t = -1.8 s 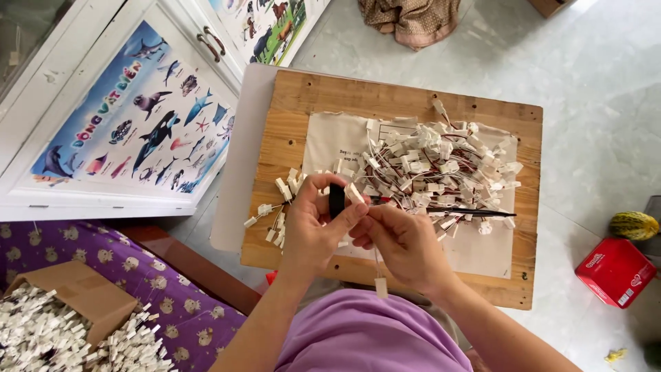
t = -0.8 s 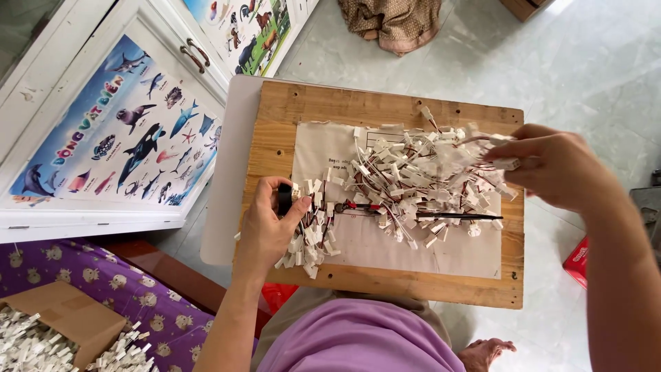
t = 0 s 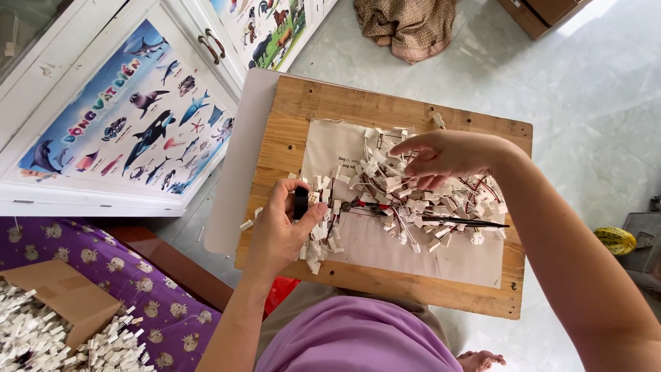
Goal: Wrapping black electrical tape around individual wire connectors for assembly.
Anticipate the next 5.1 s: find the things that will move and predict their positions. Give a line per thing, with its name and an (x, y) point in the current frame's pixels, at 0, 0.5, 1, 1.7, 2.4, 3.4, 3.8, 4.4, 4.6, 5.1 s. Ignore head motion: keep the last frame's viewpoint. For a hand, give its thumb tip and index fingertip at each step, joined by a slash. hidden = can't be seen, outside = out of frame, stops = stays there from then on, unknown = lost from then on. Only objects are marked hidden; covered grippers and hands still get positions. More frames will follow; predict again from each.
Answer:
black electrical tape roll: (299, 203) (312, 201) (310, 190) (393, 165) (349, 153) (316, 196) (325, 202) (373, 209) (373, 208) (375, 215)
short wire with white connectors: hidden hidden (449, 158) (417, 176) (386, 174) (362, 201) (370, 203) (374, 204) (377, 204) (380, 207)
left hand: (325, 207)/(306, 192) (340, 206)/(318, 192) (345, 200)/(317, 182) (417, 176)/(397, 153) (378, 153)/(359, 143) (338, 202)/(323, 184) (329, 213)/(330, 191) (372, 213)/(338, 163) (374, 211)/(340, 163) (378, 205)/(346, 162)
right hand: (405, 169)/(392, 148) (398, 188)/(396, 178) (454, 166)/(443, 149) (419, 183)/(409, 176) (465, 156)/(458, 150) (366, 208)/(364, 201) (382, 217)/(379, 218) stops

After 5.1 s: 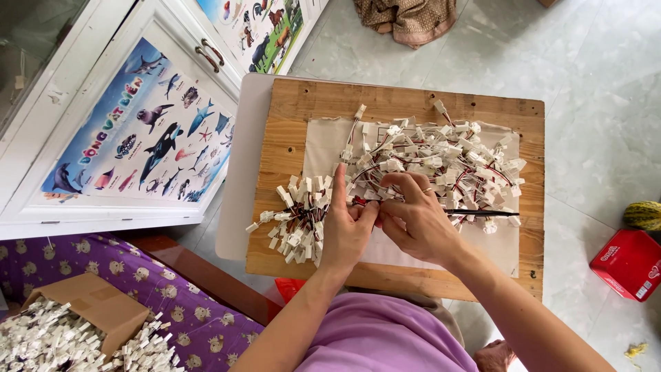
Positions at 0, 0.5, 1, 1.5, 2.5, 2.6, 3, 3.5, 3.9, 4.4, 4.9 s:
black electrical tape roll: (372, 215) (371, 212) (387, 242) (387, 227) (351, 249) (345, 244) (323, 224) (320, 205) (283, 200) (324, 169) (317, 194)
short wire with white connectors: (376, 207) (371, 228) (393, 215) (387, 240) (369, 239) (367, 244) (365, 218) (358, 228) (299, 234) hidden hidden
short wire with white connectors: hidden hidden hidden hidden hidden hidden hidden hidden hidden (372, 164) (363, 202)
left hand: (374, 205)/(339, 164) (304, 177)/(323, 155) (379, 266)/(322, 173) (340, 191)/(339, 151) (366, 240)/(364, 246) (364, 244)/(361, 262) (331, 222)/(335, 220) (346, 213)/(332, 189) (304, 203)/(292, 192) (352, 173)/(335, 157) (343, 197)/(326, 185)
right hand: (383, 219)/(377, 216) (387, 236)/(380, 229) (399, 221)/(394, 224) (394, 250)/(395, 256) (372, 240)/(369, 231) (373, 243)/(368, 233) (374, 227)/(368, 223) (360, 233)/(352, 231) (377, 144)/(367, 139) (377, 158)/(372, 150) (368, 209)/(372, 203)

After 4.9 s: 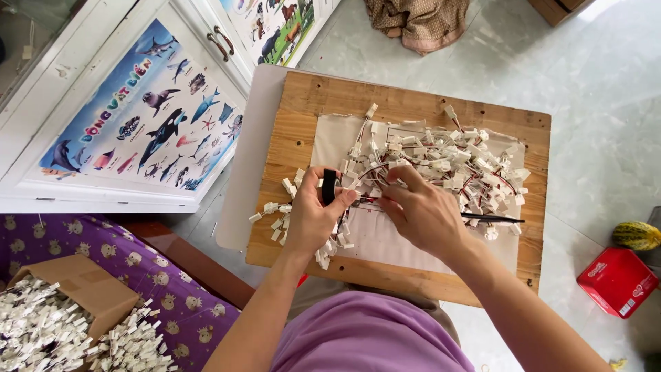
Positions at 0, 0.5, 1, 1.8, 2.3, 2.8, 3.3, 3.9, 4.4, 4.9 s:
black electrical tape roll: (328, 187) (371, 230) (379, 218) (387, 203) (401, 228) (400, 227) (368, 234) (360, 243) (329, 207) (336, 197)
short wire with white connectors: (374, 198) (380, 202) (384, 199) (388, 219) (405, 202) (407, 207) (379, 222) (380, 225) (375, 203) (369, 223)
left hand: (355, 192)/(338, 179) (374, 224)/(338, 169) (382, 205)/(343, 159) (338, 158)/(351, 144) (382, 223)/(340, 155) (405, 254)/(376, 172) (364, 226)/(362, 208) (374, 230)/(382, 215) (337, 205)/(337, 198) (361, 202)/(344, 184)
right hand: (379, 205)/(383, 199) (390, 212)/(392, 212) (393, 213)/(393, 216) (401, 227)/(399, 229) (420, 204)/(412, 212) (414, 213)/(405, 223) (386, 227)/(389, 232) (383, 229)/(373, 214) (385, 208)/(376, 201) (364, 224)/(361, 227)

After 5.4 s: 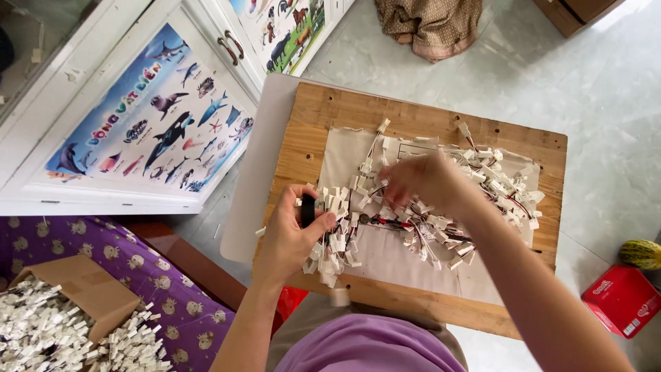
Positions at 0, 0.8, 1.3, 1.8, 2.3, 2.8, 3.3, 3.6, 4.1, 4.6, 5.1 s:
black electrical tape roll: (307, 210) (332, 180) (342, 207) (343, 201) (356, 219) (390, 233) (394, 232) (396, 229) (419, 257) (420, 252) (381, 261)
short wire with white connectors: (374, 144) (377, 189) (383, 218) (384, 216) (387, 217) (393, 221) (401, 220) (394, 243) (411, 225) (415, 224) (391, 249)
left hand: (335, 215)/(317, 199) (358, 183)/(339, 171) (365, 210)/(350, 198) (364, 207)/(350, 189) (361, 232)/(362, 203) (392, 229)/(358, 176) (394, 213)/(358, 174) (337, 189)/(353, 164) (418, 313)/(368, 194) (420, 300)/(387, 213) (386, 267)/(384, 221)
right hand: (387, 170)/(379, 180) (367, 197)/(372, 186) (390, 224)/(391, 218) (389, 216)/(389, 209) (401, 227)/(396, 224) (402, 230)/(402, 239) (409, 230)/(405, 231) (414, 254)/(408, 251) (425, 228)/(417, 231) (426, 232)/(416, 234) (385, 257)/(380, 238)

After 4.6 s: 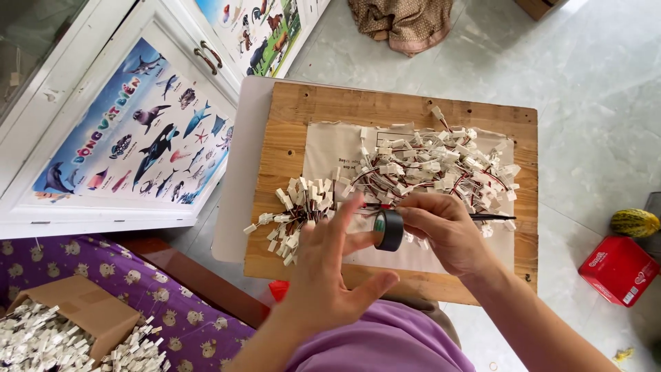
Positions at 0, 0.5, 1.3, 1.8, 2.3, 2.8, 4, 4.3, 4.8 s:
black electrical tape roll: (388, 229) (361, 246) (330, 207) (290, 204) (346, 185) (326, 189) (369, 223) (371, 222) (374, 214)
short wire with white connectors: (393, 208) (371, 234) (365, 231) (313, 241) hidden hidden hidden hidden hidden
short wire with white connectors: hidden hidden hidden hidden (391, 190) (366, 200) (371, 205) (373, 205) (380, 206)
left hand: (394, 277)/(352, 195) (365, 251)/(360, 207) (345, 214)/(338, 196) (315, 207)/(295, 195) (367, 187)/(353, 181) (348, 199)/(331, 179) (369, 217)/(334, 167) (372, 215)/(336, 167) (358, 197)/(330, 167)
right hand: (403, 214)/(394, 217) (366, 242)/(361, 225) (366, 230)/(353, 234) (398, 170)/(387, 170) (401, 187)/(393, 183) (377, 206)/(377, 203) (383, 216)/(382, 219) (384, 217)/(381, 219) (388, 215)/(385, 216)

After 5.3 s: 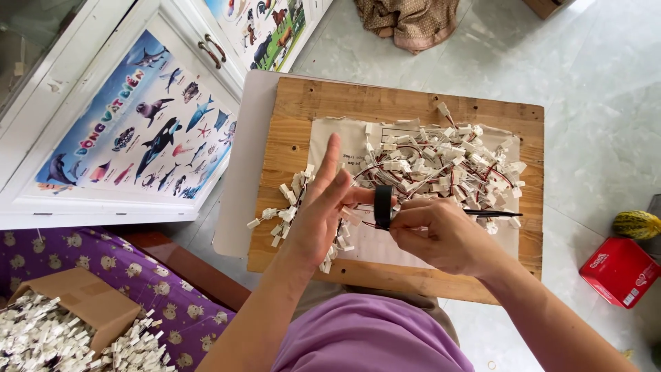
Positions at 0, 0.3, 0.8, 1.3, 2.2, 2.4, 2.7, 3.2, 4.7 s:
black electrical tape roll: (383, 207) (394, 224) (394, 212) (364, 220) (350, 240) (365, 250) (359, 252) (324, 204) (335, 199)
short wire with white connectors: (382, 225) (399, 201) (400, 215) (370, 215) (370, 233) (375, 234) (366, 239) (359, 229) hidden
left hand: (341, 173)/(336, 140) (397, 254)/(341, 169) (398, 226)/(349, 137) (353, 236)/(343, 212) (366, 234)/(360, 239) (366, 236)/(373, 239) (359, 238)/(363, 242) (344, 207)/(328, 189) (355, 202)/(335, 192)
right hand: (397, 236)/(394, 236) (407, 204)/(399, 207) (393, 225)/(395, 232) (381, 228)/(376, 224) (375, 234)/(374, 227) (375, 236)/(376, 228) (368, 237)/(367, 228) (367, 231)/(357, 229) (385, 211)/(386, 205)

